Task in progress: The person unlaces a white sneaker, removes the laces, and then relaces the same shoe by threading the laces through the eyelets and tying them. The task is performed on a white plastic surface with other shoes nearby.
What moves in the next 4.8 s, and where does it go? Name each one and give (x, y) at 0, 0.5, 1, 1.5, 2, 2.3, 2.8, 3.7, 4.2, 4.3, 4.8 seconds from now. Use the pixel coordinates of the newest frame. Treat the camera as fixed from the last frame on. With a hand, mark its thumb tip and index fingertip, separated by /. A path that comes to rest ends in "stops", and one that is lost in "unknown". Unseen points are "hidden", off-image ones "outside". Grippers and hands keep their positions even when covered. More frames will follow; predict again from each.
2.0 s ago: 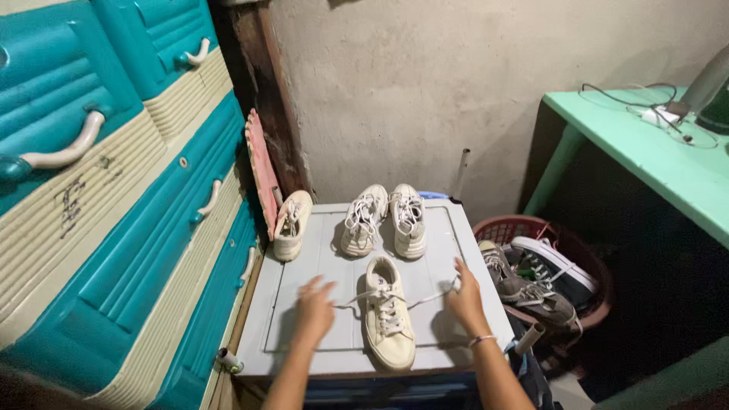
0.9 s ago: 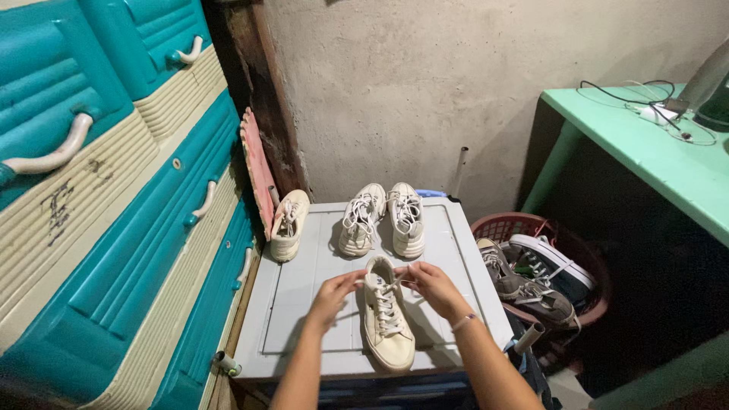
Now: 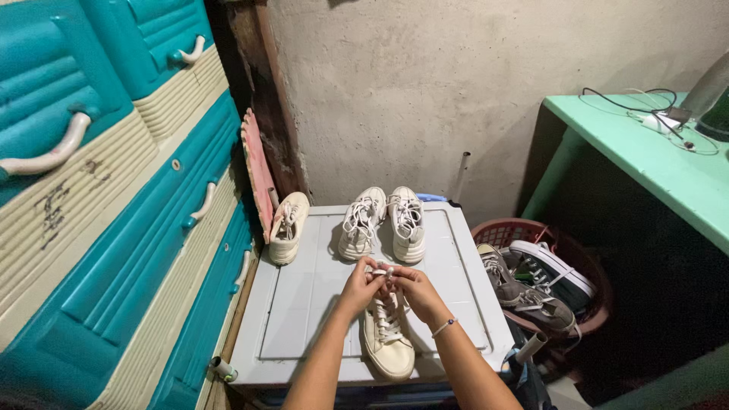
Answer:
cream low-top sneaker: (387, 327) (387, 327) (387, 327) (387, 327) (387, 327) (387, 322) (345, 273) (322, 210) (321, 219) (325, 222) (322, 226)
left hand: (383, 278)/(377, 269) (373, 284)/(379, 267) (372, 272)/(384, 272) (364, 267)/(361, 268) (370, 277)/(379, 271) (402, 313)/(391, 292) (341, 255)/(331, 251) (305, 206)/(314, 203) (310, 213)/(319, 209) (307, 212)/(317, 210) (364, 233)/(349, 217)
right hand: (391, 279)/(383, 271) (390, 285)/(389, 278) (387, 284)/(391, 282) (395, 304)/(404, 302) (418, 321)/(421, 311) (414, 318)/(412, 316) stops

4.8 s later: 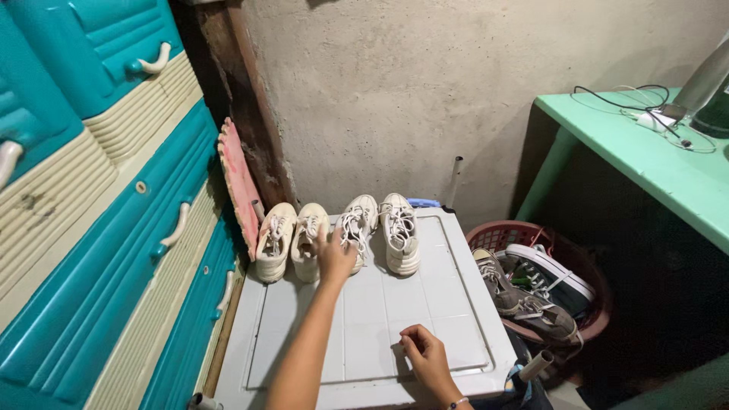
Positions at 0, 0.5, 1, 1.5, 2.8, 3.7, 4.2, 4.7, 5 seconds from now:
chunky white sneaker: (355, 232) (354, 237) (363, 298) (364, 360) (362, 357) (362, 359) (364, 359) stops
loose white shoelace: (353, 228) (348, 238) (331, 302) (352, 318) (348, 310) (348, 310) (351, 304) (353, 301) (343, 289)
loose white shoelace: (399, 223) (399, 223) (399, 223) (399, 223) (425, 254) (394, 224) (400, 236) stops
left hand: (352, 246)/(337, 230) (362, 265)/(345, 257) (320, 322)/(305, 319) (343, 296)/(339, 287) (357, 364)/(338, 328) (356, 366)/(339, 330) stops
right hand: (404, 338)/(401, 338) (404, 338)/(402, 338) (439, 324)/(437, 309) (396, 342)/(394, 330) (457, 240)/(453, 234) (398, 235)/(397, 231) (360, 338)/(360, 330) (361, 279)/(364, 283) (359, 279)/(363, 278)

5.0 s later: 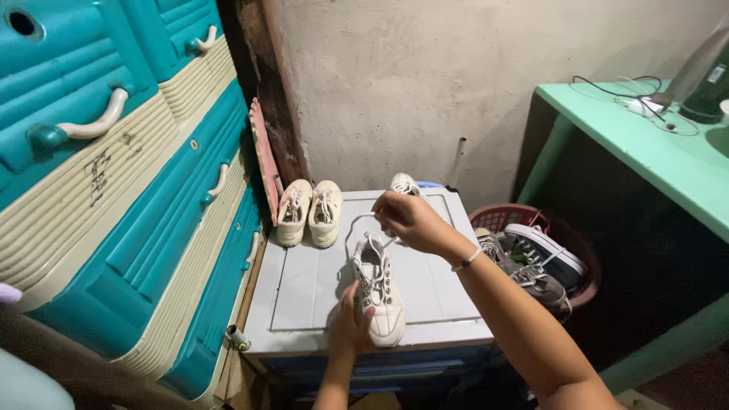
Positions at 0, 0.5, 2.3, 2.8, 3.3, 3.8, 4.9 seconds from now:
loose white shoelace: (362, 224) (372, 262) (335, 210) (343, 195) (400, 222) (382, 262) (390, 324)
left hand: (372, 306)/(355, 282) (370, 268)/(368, 251) (215, 197)/(239, 202) (197, 179)/(202, 185) (280, 225)/(285, 234) (374, 246)/(384, 250) (377, 289)/(385, 282)
right hand: (375, 220)/(378, 220) (377, 256)/(376, 259) (413, 245)/(402, 250) (487, 211)/(482, 216) (513, 205)/(509, 208) (385, 264)/(378, 254) (384, 294)/(385, 285)

